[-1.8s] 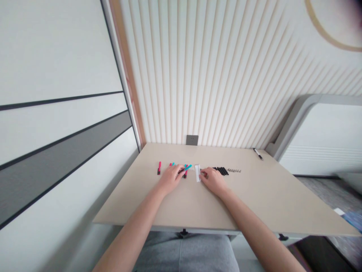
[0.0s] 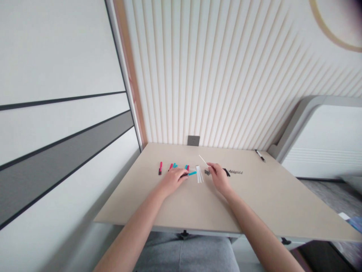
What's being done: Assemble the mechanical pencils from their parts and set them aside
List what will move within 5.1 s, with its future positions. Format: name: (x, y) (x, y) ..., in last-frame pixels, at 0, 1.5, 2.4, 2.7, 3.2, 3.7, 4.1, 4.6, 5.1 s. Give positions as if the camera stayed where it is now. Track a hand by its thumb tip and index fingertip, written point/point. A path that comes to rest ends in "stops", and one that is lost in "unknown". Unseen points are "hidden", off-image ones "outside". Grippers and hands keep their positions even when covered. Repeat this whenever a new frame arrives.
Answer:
thin white inner tube: (205, 162) (201, 175) (199, 174) (199, 175) (198, 173) (198, 171) stops
right hand: (209, 167)/(206, 166) (201, 175)/(200, 178) (208, 173)/(206, 171) (206, 173)/(205, 171) (207, 170)/(208, 169) stops

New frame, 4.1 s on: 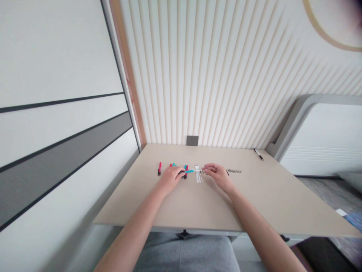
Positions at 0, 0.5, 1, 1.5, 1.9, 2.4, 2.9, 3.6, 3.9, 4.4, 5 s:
black pencil grip: hidden hidden hidden hidden hidden (212, 170) (212, 164) (214, 162) (213, 162) (213, 163) (210, 164)
right hand: (205, 170)/(205, 167) (206, 169)/(206, 166) (206, 169)/(206, 166) (202, 175)/(201, 173) (201, 175)/(200, 177) (215, 170)/(214, 171) (213, 166)/(212, 166) (216, 163)/(213, 155) (215, 163)/(213, 156) (215, 163)/(213, 158) (212, 165)/(213, 163)

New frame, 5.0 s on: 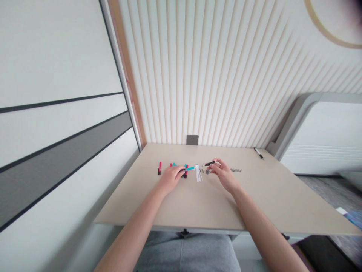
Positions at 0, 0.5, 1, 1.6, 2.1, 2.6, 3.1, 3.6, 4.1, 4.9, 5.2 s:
black pencil grip: (210, 163) (203, 171) (201, 174) (201, 172) (201, 171) (201, 171) (201, 172) (200, 173) (201, 174) (200, 170) (199, 169)
metal pencil tip: hidden hidden hidden hidden hidden hidden hidden hidden hidden (216, 163) (207, 167)
right hand: (212, 165)/(213, 162) (205, 173)/(207, 170) (204, 174)/(206, 177) (204, 172)/(203, 172) (203, 173)/(202, 170) (204, 173)/(203, 171) (203, 175)/(202, 172) (203, 175)/(201, 173) (209, 167)/(207, 172) (218, 163)/(216, 164) (208, 169)/(206, 169)

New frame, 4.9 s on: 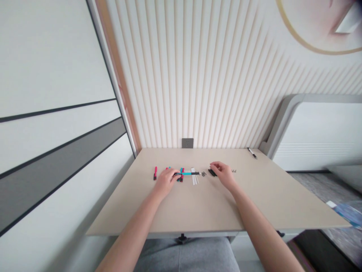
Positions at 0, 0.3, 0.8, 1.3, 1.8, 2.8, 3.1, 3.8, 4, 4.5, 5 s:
black pencil grip: (195, 173) (195, 172) (196, 174) (196, 174) (196, 175) (197, 176) (197, 177) (191, 183) (190, 182) (189, 188) (189, 186)
metal pencil tip: (211, 165) (202, 170) (200, 174) (201, 173) (200, 175) hidden hidden hidden hidden hidden hidden
left hand: (180, 176)/(180, 175) (179, 175)/(180, 174) (180, 176)/(181, 175) (180, 176)/(181, 175) (181, 176)/(182, 175) (182, 179)/(182, 178) (182, 178)/(182, 177) (178, 170)/(175, 165) (184, 173)/(179, 161) (191, 182)/(188, 165) (190, 180)/(185, 163)
right hand: (212, 165)/(211, 166) (203, 172)/(202, 171) (201, 176)/(199, 176) (201, 175)/(199, 173) (201, 175)/(199, 176) (199, 177)/(197, 180) (199, 177)/(201, 184) (192, 186)/(196, 192) (190, 186)/(196, 193) (187, 194)/(196, 198) (188, 191)/(193, 196)

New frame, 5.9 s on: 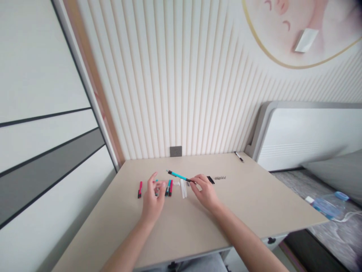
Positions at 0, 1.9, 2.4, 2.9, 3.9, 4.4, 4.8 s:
teal pencil barrel: (178, 175) (235, 154) (236, 154) (237, 158) (231, 153) stops
black pencil grip: (189, 181) (239, 159) (240, 159) (242, 163) (235, 158) stops
right hand: (192, 183)/(189, 182) (240, 160)/(240, 163) (241, 160)/(241, 163) (242, 165)/(243, 163) (179, 179)/(176, 178) (180, 185)/(179, 181) (180, 184)/(180, 185)

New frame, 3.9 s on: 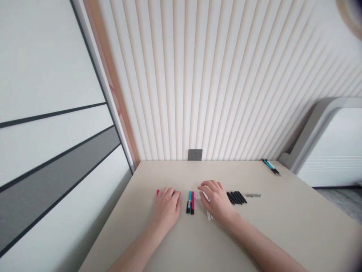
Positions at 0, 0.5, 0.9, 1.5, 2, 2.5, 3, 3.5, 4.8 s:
teal pencil barrel: (177, 199) (177, 199) (180, 201) (191, 201) (196, 204) (195, 202) (197, 206) (194, 201) (197, 205)
left hand: (179, 198)/(181, 197) (178, 198)/(181, 195) (180, 201)/(183, 198) (187, 203)/(196, 198) (191, 207)/(197, 204) (191, 206)/(194, 198) (194, 209)/(196, 206) (190, 204)/(191, 201) (192, 208)/(193, 208)
right hand: (204, 193)/(199, 190) (204, 199)/(203, 194) (205, 198)/(204, 199) (206, 203)/(201, 202) (206, 207)/(199, 203) (206, 206)/(201, 203) (207, 212)/(200, 205) (211, 200)/(209, 202) (215, 190)/(213, 191)

